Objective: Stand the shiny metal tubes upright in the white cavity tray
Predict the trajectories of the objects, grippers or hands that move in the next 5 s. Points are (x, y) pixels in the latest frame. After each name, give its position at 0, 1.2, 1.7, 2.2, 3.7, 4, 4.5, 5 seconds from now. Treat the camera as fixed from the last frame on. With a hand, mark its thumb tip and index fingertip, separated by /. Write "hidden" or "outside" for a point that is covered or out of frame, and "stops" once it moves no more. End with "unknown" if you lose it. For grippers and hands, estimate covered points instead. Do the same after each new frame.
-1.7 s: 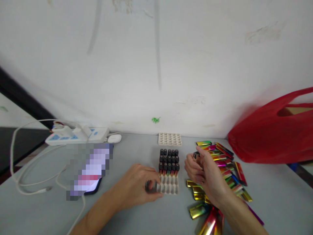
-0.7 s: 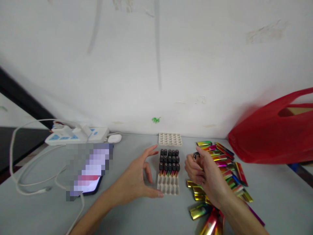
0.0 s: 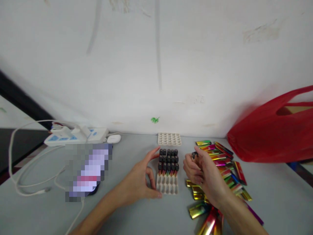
shiny gold tube with black cap: (195, 157) (190, 161) (190, 161) hidden (165, 182) (165, 181) (164, 178) (162, 175)
right hand: (191, 146)/(198, 169) (185, 152)/(194, 173) (184, 153)/(193, 173) unknown

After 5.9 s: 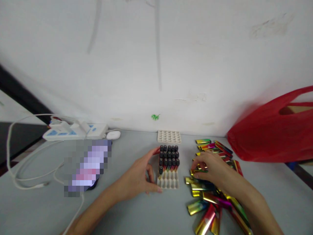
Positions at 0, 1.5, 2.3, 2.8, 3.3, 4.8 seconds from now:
shiny green-gold tube: (199, 171) (192, 146) (198, 148) (200, 151) (197, 152) (188, 162)
right hand: (194, 174)/(193, 172) (194, 145)/(188, 142) (195, 151)/(191, 147) (203, 135)/(200, 159) (199, 137)/(198, 161) (183, 150)/(190, 171)

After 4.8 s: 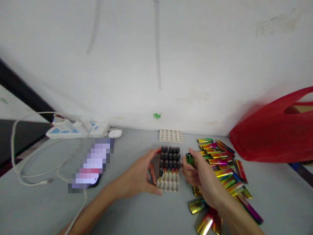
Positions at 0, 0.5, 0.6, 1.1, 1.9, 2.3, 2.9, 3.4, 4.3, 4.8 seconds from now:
shiny green-gold tube: (190, 161) (192, 157) (193, 156) (195, 153) (169, 180) (168, 181) (165, 173) stops
shiny blue-gold tube: (197, 180) (197, 180) (197, 180) (197, 180) (197, 180) (197, 180) (197, 180) (197, 180) (193, 171) (192, 151)

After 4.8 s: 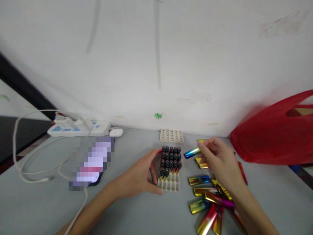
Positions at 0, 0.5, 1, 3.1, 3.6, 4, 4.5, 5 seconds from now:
shiny blue-gold tube: (194, 151) (195, 145) (204, 149) hidden hidden hidden (193, 152) (177, 169)
left hand: (166, 197)/(165, 152) (166, 197)/(164, 152) (167, 197)/(165, 151) (166, 190)/(160, 142) (166, 190)/(161, 142) (167, 191)/(161, 143) (166, 190)/(161, 144) (166, 190)/(160, 146)
right hand: (197, 142)/(202, 148) (197, 148)/(193, 147) (201, 151)/(200, 149) unknown

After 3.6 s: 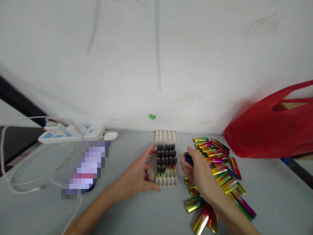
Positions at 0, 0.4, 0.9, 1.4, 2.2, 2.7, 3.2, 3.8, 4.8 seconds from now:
shiny blue-gold tube: hidden hidden (186, 152) (172, 169) (169, 169) stops
shiny blue-gold tube: (194, 179) (194, 179) (194, 179) (194, 179) (194, 179) (194, 179) (190, 173) (189, 150) (193, 153)

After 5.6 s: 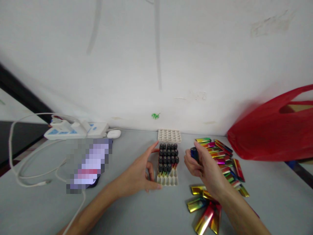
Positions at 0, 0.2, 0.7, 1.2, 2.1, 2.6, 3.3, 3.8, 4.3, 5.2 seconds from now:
shiny blue-gold tube: (195, 155) (194, 155) (192, 157) (190, 159) (191, 158) (194, 156) (191, 159) (190, 153) (179, 169) (174, 169)

